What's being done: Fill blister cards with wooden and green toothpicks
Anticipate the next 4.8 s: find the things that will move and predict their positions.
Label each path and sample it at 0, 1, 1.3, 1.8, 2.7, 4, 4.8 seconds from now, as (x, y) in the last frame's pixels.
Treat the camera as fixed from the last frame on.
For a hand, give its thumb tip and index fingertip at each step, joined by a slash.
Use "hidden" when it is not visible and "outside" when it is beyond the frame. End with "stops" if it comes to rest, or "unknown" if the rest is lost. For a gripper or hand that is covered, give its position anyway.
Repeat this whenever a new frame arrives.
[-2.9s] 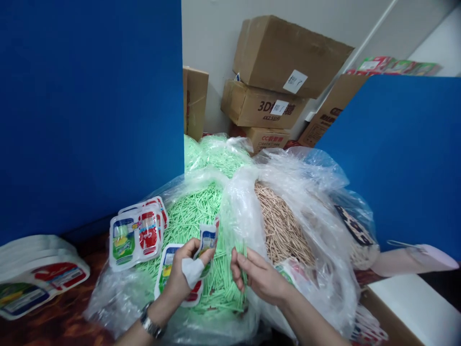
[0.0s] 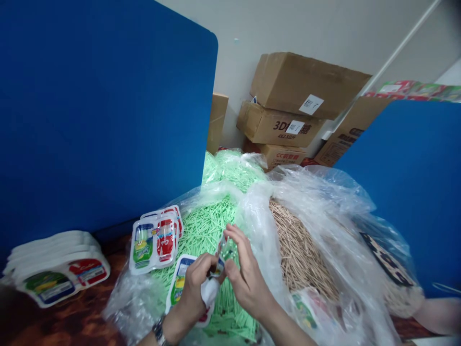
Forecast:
green and red blister card: (218, 266) (229, 260) (233, 265) (219, 271) (219, 265) (229, 276) (228, 276)
few wooden toothpicks: hidden hidden hidden hidden (294, 266) (251, 262) (249, 255)
left hand: (220, 269)/(219, 277) (222, 259)/(218, 248) (224, 255)/(223, 254) (207, 267)/(205, 259) (206, 263)/(200, 255) (215, 269)/(215, 272) (217, 270)/(217, 271)
right hand: (228, 256)/(226, 233) (240, 248)/(234, 247) (246, 246)/(238, 246) (230, 263)/(225, 259) (292, 263)/(295, 264) (258, 261)/(267, 238) (247, 259)/(256, 247)

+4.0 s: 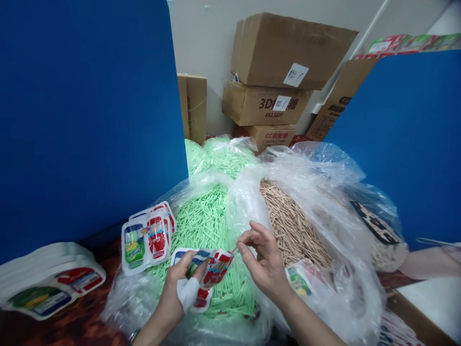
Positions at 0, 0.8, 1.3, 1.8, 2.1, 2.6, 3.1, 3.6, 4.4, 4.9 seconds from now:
green and red blister card: (209, 268) (211, 268) (205, 268) (206, 271) (202, 273) (155, 250) (150, 241) stops
green and red blister card: (192, 284) (192, 284) (192, 284) (192, 284) (192, 284) (192, 284) (190, 282) (193, 273) (204, 280) (219, 280)
few wooden toothpicks: (236, 249) (235, 242) (218, 252) hidden hidden hidden hidden hidden hidden hidden
left hand: (204, 261)/(205, 263) (206, 261)/(207, 262) (203, 261)/(205, 260) (194, 262)/(196, 264) (193, 269)/(192, 263) (147, 247)/(151, 242) (137, 236)/(128, 226) (134, 240)/(125, 228) (211, 273)/(210, 262) (226, 280)/(221, 287)
right hand: (243, 247)/(250, 224) (233, 246)/(242, 234) (228, 257)/(221, 251) (219, 253)/(214, 254) (214, 255)/(208, 255) (200, 251)/(197, 232) (206, 260)/(209, 253) (211, 247)/(211, 253) (214, 263)/(210, 260) (228, 262)/(230, 269)

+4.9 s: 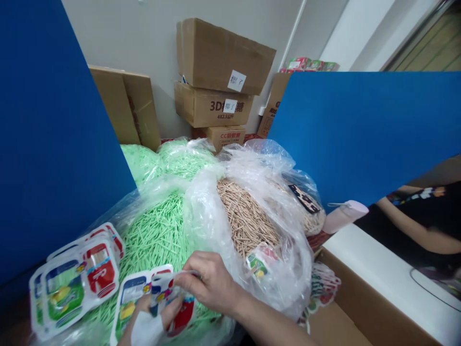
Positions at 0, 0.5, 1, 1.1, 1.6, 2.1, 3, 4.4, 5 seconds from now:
green and red blister card: (173, 300) (183, 284) (190, 285) (191, 285) (194, 285) (198, 285) (195, 290) (232, 241) (249, 278)
bunch of wooden toothpicks: hidden hidden hidden hidden hidden (251, 242) (261, 236) (251, 247) (247, 223)
left hand: (182, 296)/(178, 307) (193, 287)/(188, 291) (199, 288)/(195, 288) (200, 287)/(197, 290) unknown
right hand: (175, 278)/(181, 284) (249, 241)/(241, 234) (255, 250)/(245, 242) (253, 249)/(245, 242) (252, 245)/(243, 241) (248, 240)/(244, 240) (256, 235)/(253, 239) (248, 236)/(246, 242) (248, 218)/(243, 225)

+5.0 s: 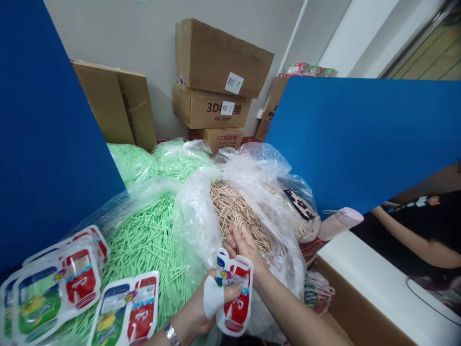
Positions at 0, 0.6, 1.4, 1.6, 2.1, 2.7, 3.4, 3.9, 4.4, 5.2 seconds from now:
green and red blister card: (234, 291) (206, 279) (192, 278) (192, 276) (189, 274) (189, 275) (186, 280) (178, 283) (160, 285) (133, 283)
bunch of wooden toothpicks: (237, 230) (246, 233) (212, 249) (210, 251) (197, 255) (203, 256) (203, 259) hidden hidden hidden
left hand: (243, 288)/(245, 278) (219, 281)/(215, 284) (202, 283)/(200, 280) (198, 282)/(193, 287) (198, 284)/(198, 275) (196, 286)/(194, 287) (194, 284)/(195, 283) (185, 279)/(186, 277) (163, 289)/(157, 293) (135, 289)/(119, 307)
right hand: (238, 225)/(233, 232) (247, 216)/(243, 223) (212, 247)/(204, 245) (209, 252)/(203, 245) (212, 246)/(204, 228) (221, 229)/(214, 223) (207, 246)/(199, 232) (195, 265)/(188, 251) (159, 275)/(175, 277) (196, 269)/(190, 269)

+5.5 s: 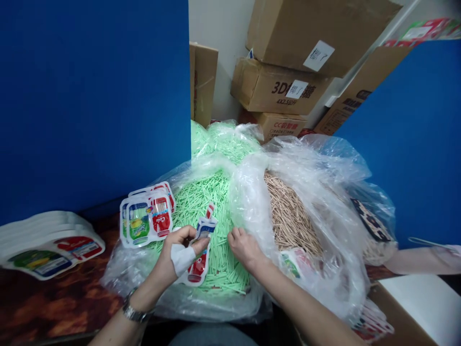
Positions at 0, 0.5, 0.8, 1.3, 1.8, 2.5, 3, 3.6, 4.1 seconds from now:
green and red blister card: (205, 232) (204, 232) (205, 236) (198, 240) (197, 235) (217, 244) (207, 252) (197, 250) (149, 222)
bunch of green toothpicks: hidden (233, 224) (235, 250) (226, 253) (235, 245) (253, 229) hidden hidden hidden
left hand: (206, 239)/(194, 247) (205, 240)/(193, 248) (206, 244)/(197, 253) (200, 246)/(189, 253) (197, 241)/(189, 246) (217, 260)/(209, 267) (209, 265)/(205, 270) (198, 256)/(194, 239) (147, 214)/(138, 208)
right hand: (236, 239)/(230, 242) (237, 230)/(233, 231) (237, 253)/(235, 253) (224, 254)/(230, 255) (232, 245)/(228, 253) (246, 235)/(229, 243) (240, 239)/(237, 208) (215, 234)/(213, 234) (204, 248)/(208, 236)

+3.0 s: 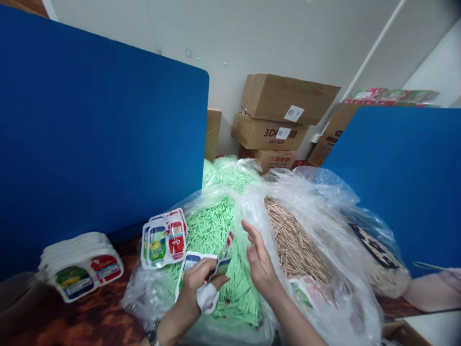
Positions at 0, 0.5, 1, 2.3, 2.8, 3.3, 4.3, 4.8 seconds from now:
green and red blister card: (221, 263) (213, 262) (168, 243) (173, 241) stops
green and red blister card: (195, 276) (195, 276) (200, 280) (227, 271) (235, 274) (234, 279) (238, 281) (243, 281)
left hand: (224, 275)/(220, 280) (214, 268)/(209, 254) (168, 234)/(160, 229) (232, 275)/(229, 262) (246, 280)/(242, 278) (244, 286)/(240, 290) (247, 287)/(241, 287) (255, 288)/(250, 292)
right hand: (247, 245)/(244, 224) (228, 246)/(226, 248) (215, 271)/(218, 259) (246, 249)/(241, 258) (268, 265)/(260, 251) (294, 255)/(295, 253) unknown

